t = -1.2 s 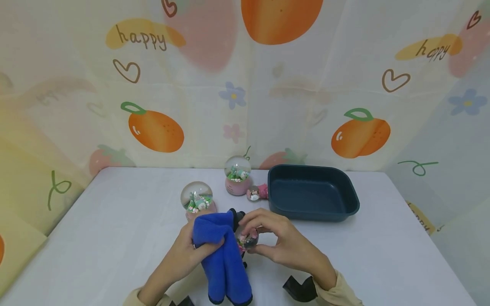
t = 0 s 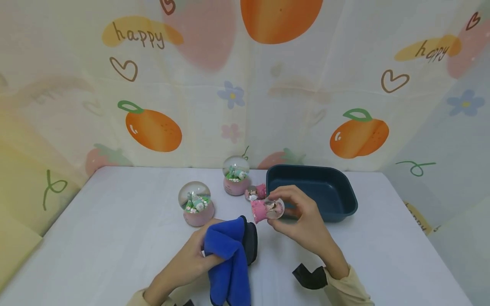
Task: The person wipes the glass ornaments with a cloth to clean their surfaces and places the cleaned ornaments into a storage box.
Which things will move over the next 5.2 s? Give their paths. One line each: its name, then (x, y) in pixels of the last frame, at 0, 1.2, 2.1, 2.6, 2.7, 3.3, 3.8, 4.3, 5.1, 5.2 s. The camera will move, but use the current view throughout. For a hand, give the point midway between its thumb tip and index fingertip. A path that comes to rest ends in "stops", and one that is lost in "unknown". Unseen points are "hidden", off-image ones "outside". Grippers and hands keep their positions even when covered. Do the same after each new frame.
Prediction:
small snow globe with bright pink base: (268, 209) (285, 192) (280, 193) hidden hidden hidden hidden (278, 194) stops
small snow globe with bright pink base: (256, 193) (256, 193) (256, 193) (256, 193) (255, 192) (252, 192) (251, 194) (244, 198) stops
right hand: (264, 209) (278, 191) (270, 190) (252, 191) (249, 192) (242, 191) (244, 194) (237, 198) (235, 202) (235, 202)

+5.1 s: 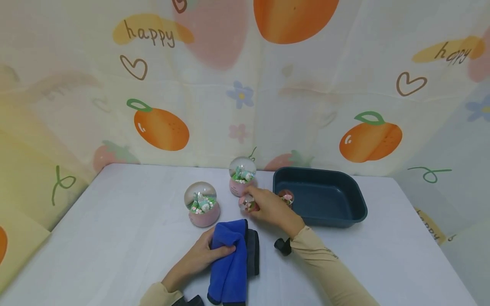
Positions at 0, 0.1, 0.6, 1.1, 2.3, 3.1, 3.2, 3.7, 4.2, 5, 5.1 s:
blue cleaning cloth: (231, 260) (231, 260) (231, 259) (231, 260) (225, 243) (229, 247) (229, 247) (224, 248) (227, 251) (219, 251) (221, 250)
small snow globe with bright pink base: (248, 203) (248, 204) (257, 201) (267, 211) (251, 230) (246, 229) (247, 231) (249, 228) (245, 234) (249, 242) (250, 242)
left hand: (229, 240) (229, 240) (229, 239) (229, 239) (220, 223) (226, 225) (227, 227) (220, 226) (226, 230) (218, 229) (222, 230)
right hand: (241, 204) (241, 204) (250, 199) (258, 209) (246, 230) (245, 231) (244, 232) (246, 229) (242, 234) (247, 240) (249, 240)

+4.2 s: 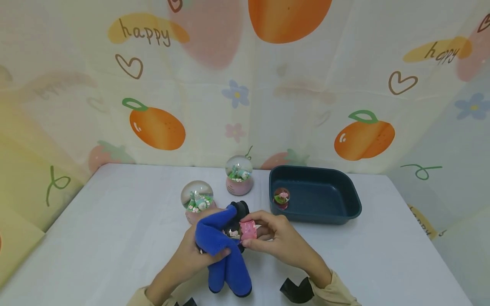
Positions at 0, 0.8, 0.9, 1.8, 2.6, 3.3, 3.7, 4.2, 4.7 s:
right hand: (238, 231) (244, 237) (245, 237) (243, 227) (242, 236) (243, 233) (242, 229) (241, 236) (238, 242)

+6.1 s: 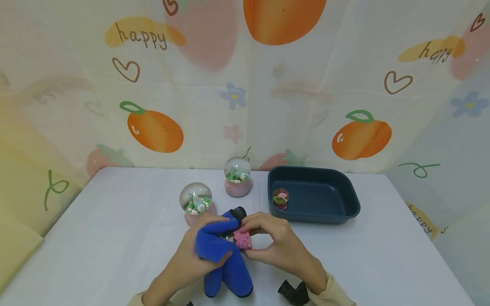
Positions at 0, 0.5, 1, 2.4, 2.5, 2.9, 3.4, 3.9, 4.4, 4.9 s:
left hand: (226, 234) (219, 232) (214, 226) (225, 234) (224, 233) (218, 237) (224, 237) (221, 238) (224, 237) (230, 243)
right hand: (238, 240) (233, 246) (239, 238) (236, 232) (237, 231) (242, 226) (240, 230) (241, 230) (239, 230) (240, 234)

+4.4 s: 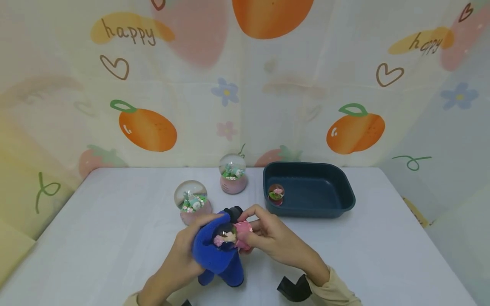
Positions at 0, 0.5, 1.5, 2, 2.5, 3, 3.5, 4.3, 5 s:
small snow globe with bright pink base: (233, 236) (234, 240) (234, 232) (238, 228) (239, 228) (242, 227) (240, 225) (238, 237) (238, 237)
left hand: (219, 235) (225, 240) (220, 235) (214, 231) (220, 234) (216, 234) (212, 227) (219, 234) (219, 233)
right hand: (235, 227) (236, 230) (234, 232) (233, 228) (231, 227) (233, 224) (234, 224) (231, 238) (232, 238)

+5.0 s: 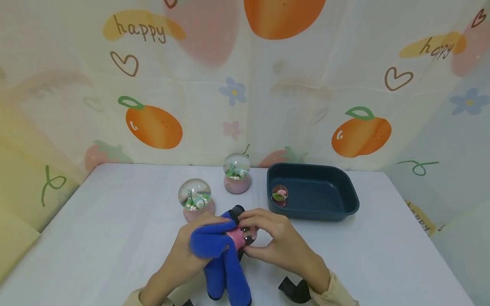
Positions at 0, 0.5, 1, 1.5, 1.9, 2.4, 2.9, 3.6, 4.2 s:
left hand: (223, 232) (220, 229) (216, 231) (225, 234) (216, 230) (216, 223) (224, 225) stops

